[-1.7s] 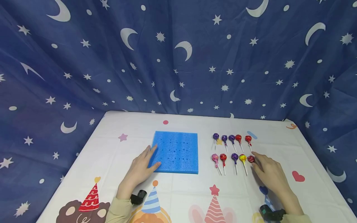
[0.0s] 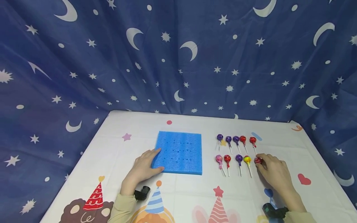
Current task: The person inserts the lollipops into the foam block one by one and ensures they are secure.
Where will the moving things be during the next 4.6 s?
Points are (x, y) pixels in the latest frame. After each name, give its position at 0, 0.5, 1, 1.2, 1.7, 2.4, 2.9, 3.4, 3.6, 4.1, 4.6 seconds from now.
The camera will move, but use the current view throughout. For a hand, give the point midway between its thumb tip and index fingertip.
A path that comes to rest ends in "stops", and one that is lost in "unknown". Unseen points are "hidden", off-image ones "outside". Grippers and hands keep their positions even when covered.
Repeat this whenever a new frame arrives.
dark red lollipop: (258, 160) (262, 156) (253, 153) (246, 151) (228, 146) (206, 137) (189, 135) (178, 132) (174, 131) (169, 131) (167, 132)
right hand: (256, 161) (261, 156) (251, 153) (245, 152) (227, 146) (204, 138) (188, 135) (177, 132) (173, 132) (168, 132) (166, 132)

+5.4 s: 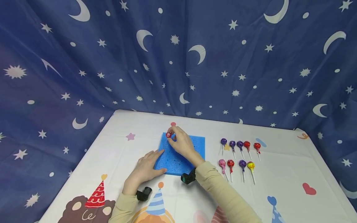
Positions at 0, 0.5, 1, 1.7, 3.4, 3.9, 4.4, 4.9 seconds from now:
right hand: (168, 136) (173, 137) (181, 145) (204, 151) (251, 162) stops

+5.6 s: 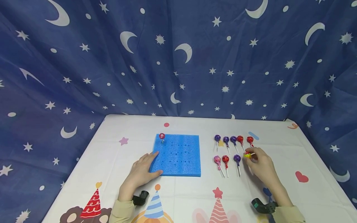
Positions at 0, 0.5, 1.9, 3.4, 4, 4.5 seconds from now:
yellow lollipop: (248, 155) (244, 151) (216, 143) (186, 139) (178, 136) (177, 134)
right hand: (245, 154) (242, 151) (214, 144) (184, 139) (177, 136) (176, 134)

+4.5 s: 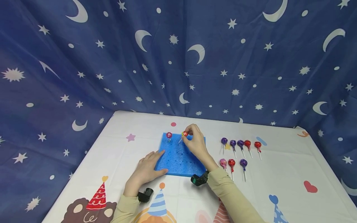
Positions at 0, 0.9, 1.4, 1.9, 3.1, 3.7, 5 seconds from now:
right hand: (183, 134) (181, 135) (179, 135) (178, 137) (189, 142) (200, 149) (238, 154)

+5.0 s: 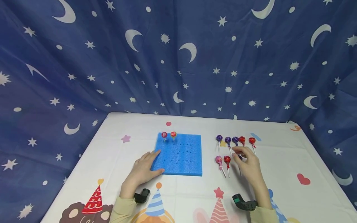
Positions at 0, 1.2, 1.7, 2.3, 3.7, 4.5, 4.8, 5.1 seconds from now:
purple lollipop: (240, 158) (239, 158) (239, 158) (240, 156) (214, 145) (196, 140) (194, 138) (191, 136)
right hand: (232, 151) (237, 156) (237, 157) (237, 155) (212, 145) (193, 140) (191, 138) (189, 135)

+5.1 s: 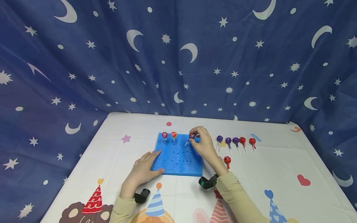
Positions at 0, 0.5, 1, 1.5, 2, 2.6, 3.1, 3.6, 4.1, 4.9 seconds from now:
purple lollipop: (192, 136) (190, 137) (188, 137) (185, 137) stops
right hand: (190, 136) (188, 136) (185, 136) (183, 137) (182, 138) (183, 139) (191, 143) (202, 149) (214, 153) (226, 156)

